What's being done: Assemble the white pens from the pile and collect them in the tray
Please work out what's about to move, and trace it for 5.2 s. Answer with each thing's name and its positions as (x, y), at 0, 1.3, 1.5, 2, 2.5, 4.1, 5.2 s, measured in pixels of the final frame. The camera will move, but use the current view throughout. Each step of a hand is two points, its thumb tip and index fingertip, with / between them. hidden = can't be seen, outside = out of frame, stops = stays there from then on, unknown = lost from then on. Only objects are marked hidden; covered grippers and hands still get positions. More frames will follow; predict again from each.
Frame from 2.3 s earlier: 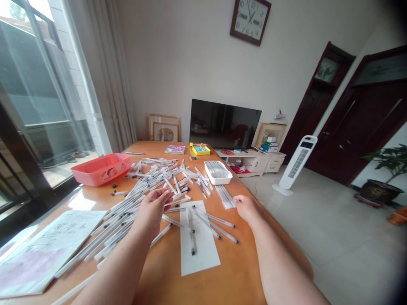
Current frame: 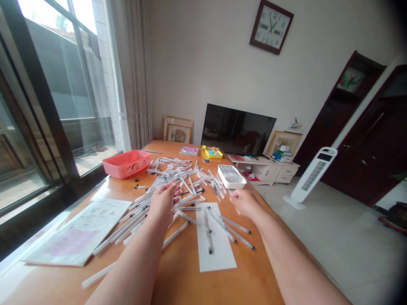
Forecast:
left hand: (179, 185)/(175, 185) (192, 190)/(189, 193) (199, 193)/(197, 196) (184, 185)/(181, 190) (180, 183)/(176, 189) (171, 182)/(169, 187) (184, 186)/(181, 192)
right hand: (232, 199)/(232, 202) (220, 201)/(223, 205) (216, 203)/(218, 207) (206, 189)/(204, 190) (202, 183)/(202, 173) (190, 193)/(192, 189) (207, 204)/(202, 200)

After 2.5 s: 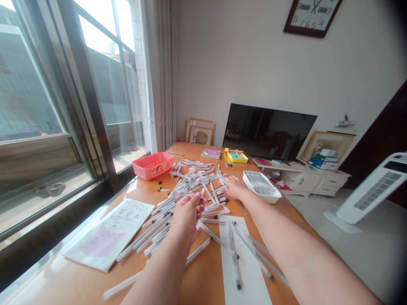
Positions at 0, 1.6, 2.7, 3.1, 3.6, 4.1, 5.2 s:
left hand: (203, 193)/(199, 198) (194, 190)/(192, 195) (209, 196)/(204, 201) (215, 200)/(211, 204) (228, 208)/(225, 208) (203, 202)/(207, 197) (205, 211)/(213, 200)
right hand: (225, 190)/(225, 179) (213, 201)/(215, 197) (234, 221)/(228, 213) (239, 225)/(233, 220) (233, 217)/(230, 222) (257, 207)/(252, 203) (265, 205)/(260, 202)

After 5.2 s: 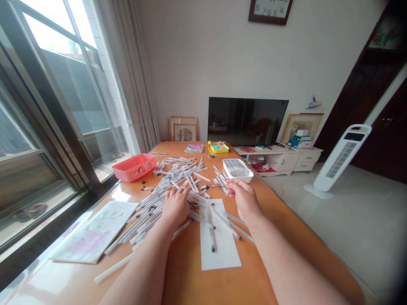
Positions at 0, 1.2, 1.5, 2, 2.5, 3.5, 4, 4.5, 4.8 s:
thin black ink refill: (219, 186) (219, 186) (220, 182) (224, 179) (224, 180) (217, 187) hidden hidden hidden
white pen barrel: hidden (180, 189) (177, 190) (180, 191) (193, 188) (204, 195) (201, 205) (200, 197) (200, 197)
left hand: (185, 200)/(192, 190) (191, 190)/(186, 189) (183, 186)/(180, 186) (183, 186)/(180, 186) (188, 188)/(185, 188) (203, 198)/(199, 199) (209, 202)/(208, 204) (206, 198)/(204, 201) (206, 197)/(205, 201)
right hand: (231, 185)/(228, 183) (228, 183)/(227, 182) (236, 177)/(233, 176) (244, 174)/(241, 174) (243, 174)/(240, 174) (223, 183)/(218, 182) (215, 194)/(210, 184) (241, 197)/(237, 197) (238, 197)/(236, 198)

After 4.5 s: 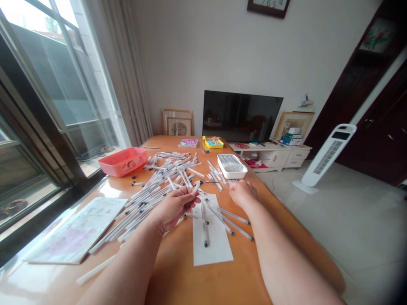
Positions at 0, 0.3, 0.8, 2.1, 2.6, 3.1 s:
left hand: (199, 193)/(197, 197) (199, 193)/(198, 196) (201, 194)/(201, 201) (203, 198)/(203, 205) stops
right hand: (234, 192)/(230, 192) (231, 192)/(229, 193) (215, 188)/(212, 186) (211, 191)/(210, 189) stops

